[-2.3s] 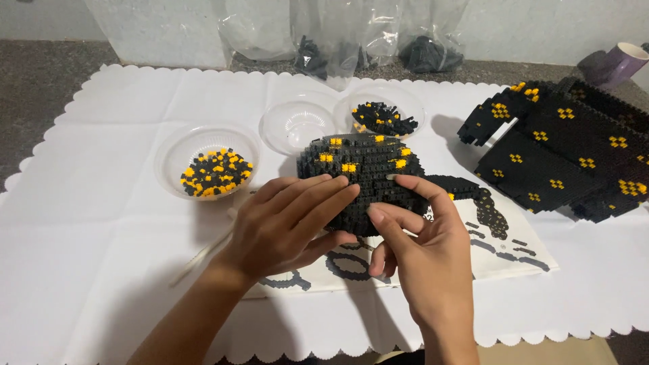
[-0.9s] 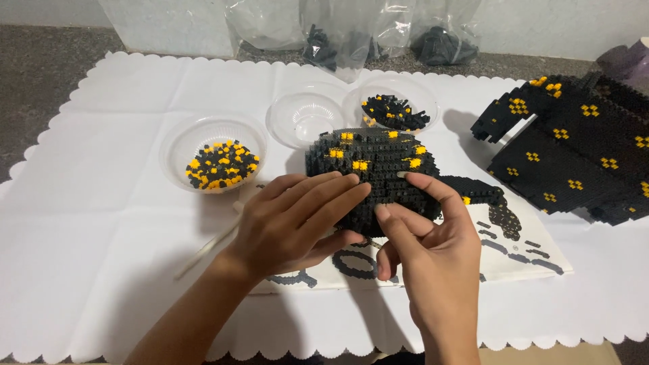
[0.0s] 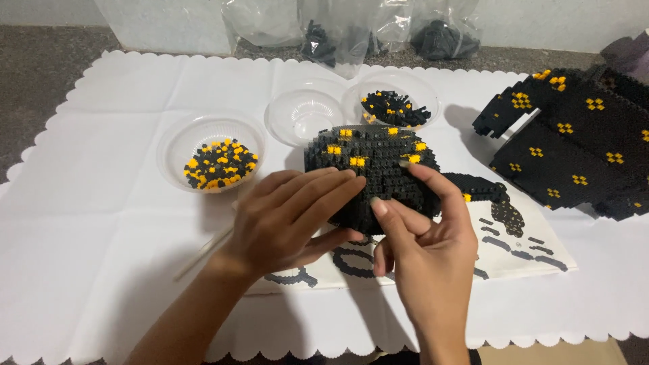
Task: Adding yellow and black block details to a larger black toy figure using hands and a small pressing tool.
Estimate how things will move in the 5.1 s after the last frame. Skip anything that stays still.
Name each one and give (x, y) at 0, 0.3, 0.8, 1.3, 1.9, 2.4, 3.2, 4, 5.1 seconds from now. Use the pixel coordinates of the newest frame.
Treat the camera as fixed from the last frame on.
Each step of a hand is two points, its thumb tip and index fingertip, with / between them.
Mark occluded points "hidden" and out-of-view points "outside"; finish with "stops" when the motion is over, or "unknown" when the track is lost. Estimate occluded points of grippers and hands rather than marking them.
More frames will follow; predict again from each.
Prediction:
black and yellow block figure head: (371, 177) (374, 179) (378, 179) (371, 177) (368, 177) (369, 176) (378, 170) (322, 167) (350, 193)
left hand: (363, 230)/(360, 182) (362, 229)/(359, 182) (360, 223)/(355, 180) (359, 222)/(352, 179) (360, 220)/(352, 179) (358, 223)/(351, 180) (325, 160)/(315, 143) (253, 124)/(240, 114) (275, 139)/(278, 141)
right hand: (379, 204)/(408, 173) (472, 198)/(492, 176) (437, 210)/(448, 179) (377, 228)/(397, 200) (378, 219)/(395, 173) (368, 221)/(397, 168) (441, 161)/(451, 140) (399, 187)/(386, 173) (432, 207)/(427, 176)

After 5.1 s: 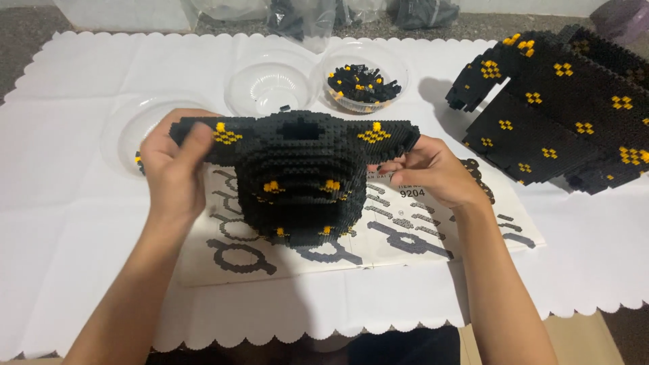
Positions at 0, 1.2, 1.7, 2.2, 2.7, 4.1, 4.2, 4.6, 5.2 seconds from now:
left hand: (204, 119)/(214, 122) (170, 150)/(179, 155) (169, 115)/(177, 110) (180, 107)/(169, 102) (158, 87)/(156, 95) (322, 134)/(322, 141) (326, 138)/(322, 139) (329, 132)/(324, 146) (324, 136)/(321, 136)
right hand: (392, 187)/(386, 155) (396, 169)/(393, 168) (428, 124)/(393, 85) (417, 142)/(406, 122) (424, 134)/(416, 94) (417, 134)/(389, 117) stops

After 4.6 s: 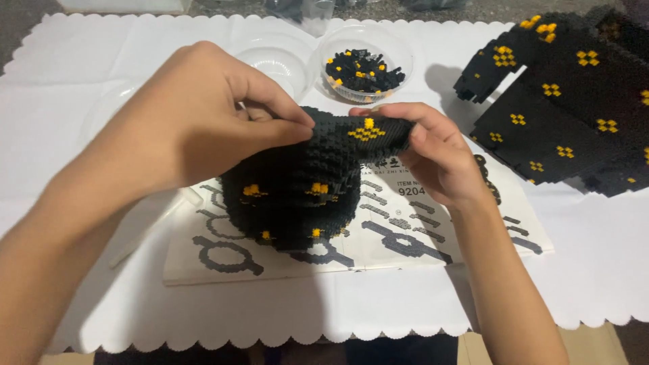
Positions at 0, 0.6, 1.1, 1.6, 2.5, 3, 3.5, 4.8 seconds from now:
black and yellow block figure head: (294, 180) (293, 180) (284, 181) (278, 185) (286, 184) (286, 184) (279, 181) (289, 174)
left hand: (310, 130)/(305, 145) (305, 134)/(303, 134) (299, 125)/(298, 134) (296, 125)/(293, 135) (296, 125)/(301, 143) (299, 126)/(301, 144) (208, 45)/(207, 34) (227, 115)/(230, 90)
right hand: (413, 134)/(383, 114) (412, 132)/(381, 112) (411, 135)/(384, 112) (414, 133)/(387, 111) (446, 117)/(419, 106) (445, 116)/(418, 107) (452, 122)/(419, 105) (384, 130)/(368, 96)

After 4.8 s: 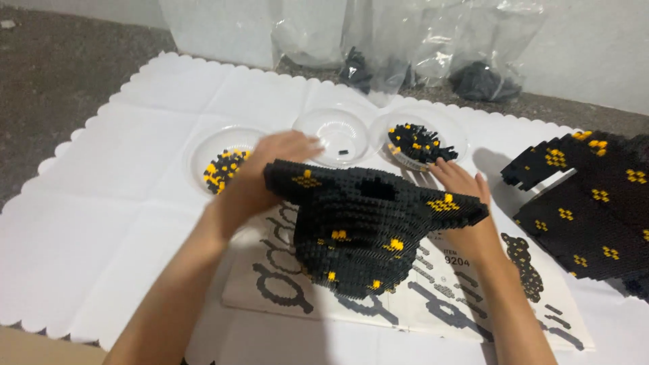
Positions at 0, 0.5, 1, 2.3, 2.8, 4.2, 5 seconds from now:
clear bowl of mostly black blocks: (419, 140) (419, 145) (425, 174) (418, 169) stops
tiny black block: hidden hidden hidden hidden (474, 172) (399, 170) hidden
left hand: (312, 167)/(320, 147) (315, 184)/(319, 170) (306, 174)/(318, 163) (300, 152)/(299, 144) (290, 136)/(291, 126) (398, 177)/(403, 167) (384, 195)/(389, 189)
right hand: (443, 204)/(433, 172) (438, 197)/(430, 168) (443, 224)/(440, 224) (461, 183)/(459, 177) (470, 177)/(464, 166) (405, 183)/(421, 162) (415, 213)/(404, 150)

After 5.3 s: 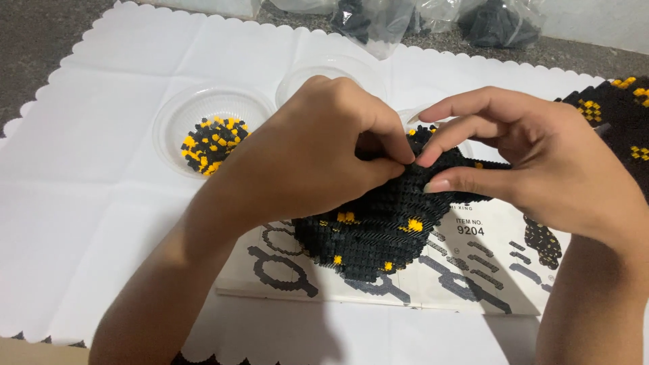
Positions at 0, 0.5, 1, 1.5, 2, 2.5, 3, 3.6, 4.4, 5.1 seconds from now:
small white plastic hammer: hidden hidden hidden hidden (223, 228) (241, 172) (433, 176) (448, 158) (432, 160) (436, 172)
left hand: (397, 166)/(408, 168) (400, 169)/(405, 171) (403, 164)/(412, 174) (402, 163)/(405, 181) (208, 225)/(190, 198) (253, 319)/(212, 171) (334, 200)/(408, 163) (335, 193)/(425, 142) (379, 173)/(416, 156) (380, 179)/(413, 163)
right hand: (435, 191)/(424, 124) (433, 186)/(424, 129) (432, 183)/(422, 130) (430, 183)/(421, 128) (439, 192)/(419, 132) (442, 196)/(416, 137) (445, 203)/(414, 135) (443, 201)/(416, 145) (479, 163)/(448, 115) (456, 187)/(434, 140)

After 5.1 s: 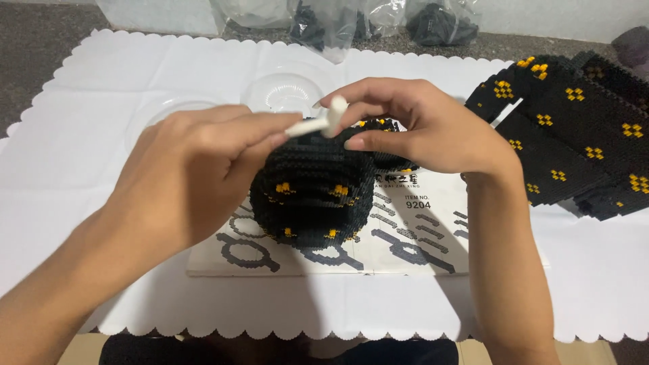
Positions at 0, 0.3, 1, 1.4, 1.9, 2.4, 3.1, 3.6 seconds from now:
small white plastic hammer: (314, 125) (314, 128) (183, 178) hidden hidden hidden hidden hidden
tiny black block: hidden hidden hidden hidden (362, 76) (308, 106) (298, 132) (298, 134)
left hand: (278, 134)/(308, 124) (273, 139)/(301, 141) (160, 204)/(165, 187) (195, 189)/(205, 175) (304, 85)/(313, 75) (287, 103)/(297, 95) (285, 130)/(291, 127) (287, 128)/(294, 133)
right hand: (351, 144)/(327, 108) (348, 143)/(321, 102) (415, 126)/(406, 117) (404, 141)/(397, 128) (365, 91)/(370, 45) (318, 122)/(329, 74) (317, 159)/(302, 100) (316, 158)/(302, 105)

